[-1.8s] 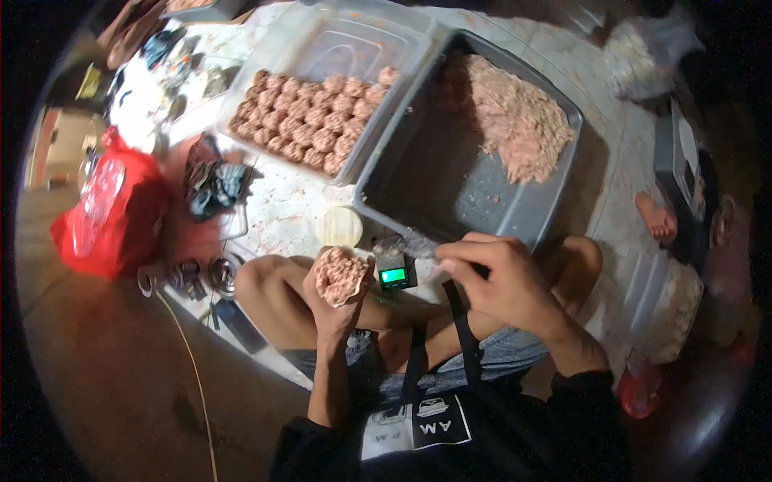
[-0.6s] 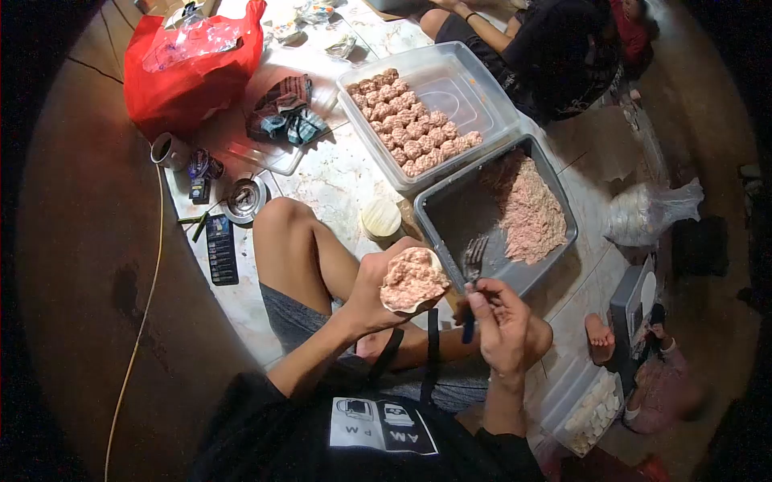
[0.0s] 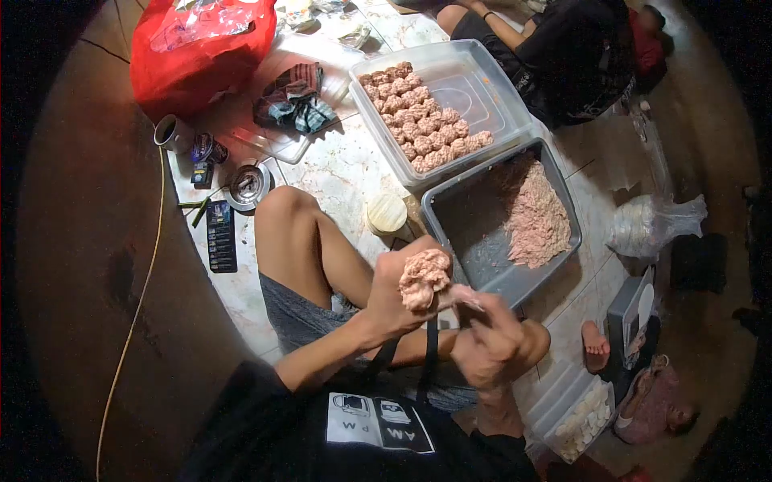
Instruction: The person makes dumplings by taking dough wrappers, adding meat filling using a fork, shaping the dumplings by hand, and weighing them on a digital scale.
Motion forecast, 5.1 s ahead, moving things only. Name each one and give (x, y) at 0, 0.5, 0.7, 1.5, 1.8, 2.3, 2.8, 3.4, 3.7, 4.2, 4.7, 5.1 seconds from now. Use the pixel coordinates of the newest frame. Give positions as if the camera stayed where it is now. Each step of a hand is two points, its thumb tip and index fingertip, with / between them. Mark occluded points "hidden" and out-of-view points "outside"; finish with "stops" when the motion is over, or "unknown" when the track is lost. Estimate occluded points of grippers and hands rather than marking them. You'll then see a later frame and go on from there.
metal fork with blue handle: (456, 308) (464, 305) (480, 291) (471, 294) (468, 307) (460, 294) (441, 291) (457, 292) (467, 284) (448, 290) (458, 294) (506, 247)
dumpling wrapper with meat filling: (423, 278) (407, 246) (417, 273) (429, 255) (421, 267) (413, 254) (411, 264) (408, 261) (404, 250) (417, 261) (404, 244) (386, 258)
left hand: (466, 305)/(444, 266) (462, 296)/(425, 233) (451, 304)/(430, 241) (465, 283)/(442, 255) (470, 294)/(443, 263) (459, 281)/(431, 259) (422, 270)/(422, 259) (428, 239)/(404, 248) (436, 263)/(418, 246) (438, 266)/(419, 256) (434, 236)/(412, 211) (423, 250)/(396, 251)
right hand: (466, 322)/(463, 300) (472, 316)/(471, 302) (491, 309)/(493, 294) (478, 305)/(478, 293) (471, 316)/(468, 305) (466, 314)/(468, 303) (461, 307)/(463, 299) (466, 304)/(473, 297) (479, 296)/(484, 287) (458, 307)/(464, 304) (479, 303)/(481, 300) (513, 251)/(515, 255)

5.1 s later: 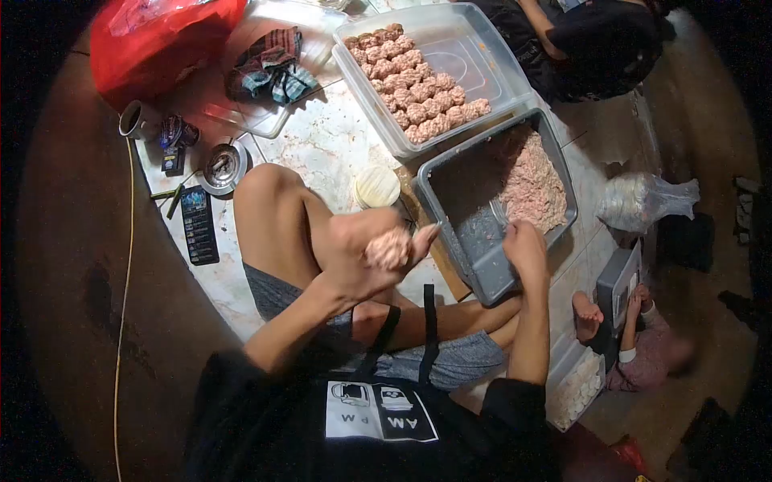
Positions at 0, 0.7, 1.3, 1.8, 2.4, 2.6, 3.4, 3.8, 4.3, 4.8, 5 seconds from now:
metal fork with blue handle: (504, 222) (493, 227) (492, 233) (573, 244) hidden hidden (491, 264) (451, 253) (446, 252) (478, 249) (490, 247)
dumpling wrapper with meat filling: (388, 248) (418, 243) (398, 230) stops
dumpling wrapper with meat filling: hidden hidden hidden hidden hidden (388, 180) (452, 232) (420, 223) (405, 221) (424, 253) (432, 258)
left hand: (430, 237)/(400, 240) (368, 199)/(345, 160) (392, 197)/(393, 188) (389, 197)/(391, 192) (393, 200)/(393, 196) (382, 198)/(386, 188) (448, 194)/(470, 212) (378, 178)/(432, 202) (360, 182)/(417, 195) (415, 223)/(432, 219) (425, 231)/(440, 218)
right hand: (513, 227)/(513, 230) (414, 256)/(416, 225) (485, 217)/(492, 224) (543, 246)/(539, 249) (515, 246)/(511, 245) (512, 246)/(509, 246) (484, 280)/(478, 258) (454, 270)/(450, 248) (456, 266)/(455, 245) (454, 250)/(461, 233) (464, 259)/(471, 243)

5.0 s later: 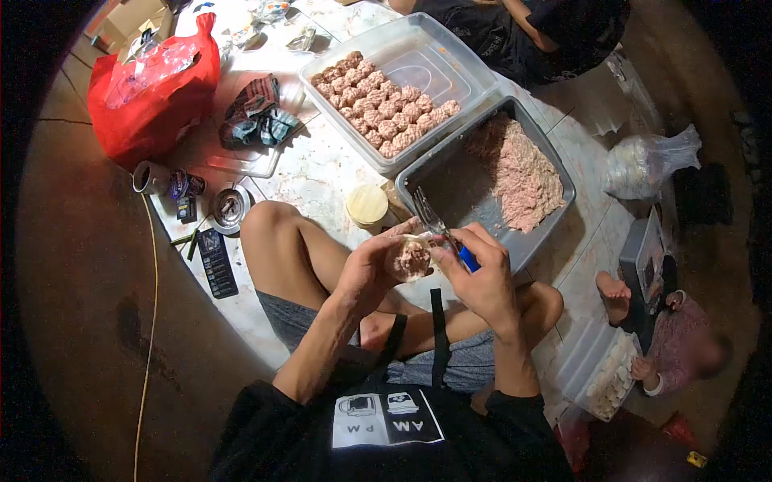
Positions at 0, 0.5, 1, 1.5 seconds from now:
metal fork with blue handle: (445, 234) (430, 261) (416, 267) (419, 279)
dumpling wrapper with meat filling: (411, 258) (414, 269) (411, 278) (407, 273)
left hand: (400, 234)/(419, 220) (408, 248)/(420, 225) (403, 241)/(420, 249) (403, 244)/(413, 257)
right hand: (440, 254)/(445, 237) (439, 273)/(437, 254) (437, 278)/(430, 263) (437, 285)/(429, 272)

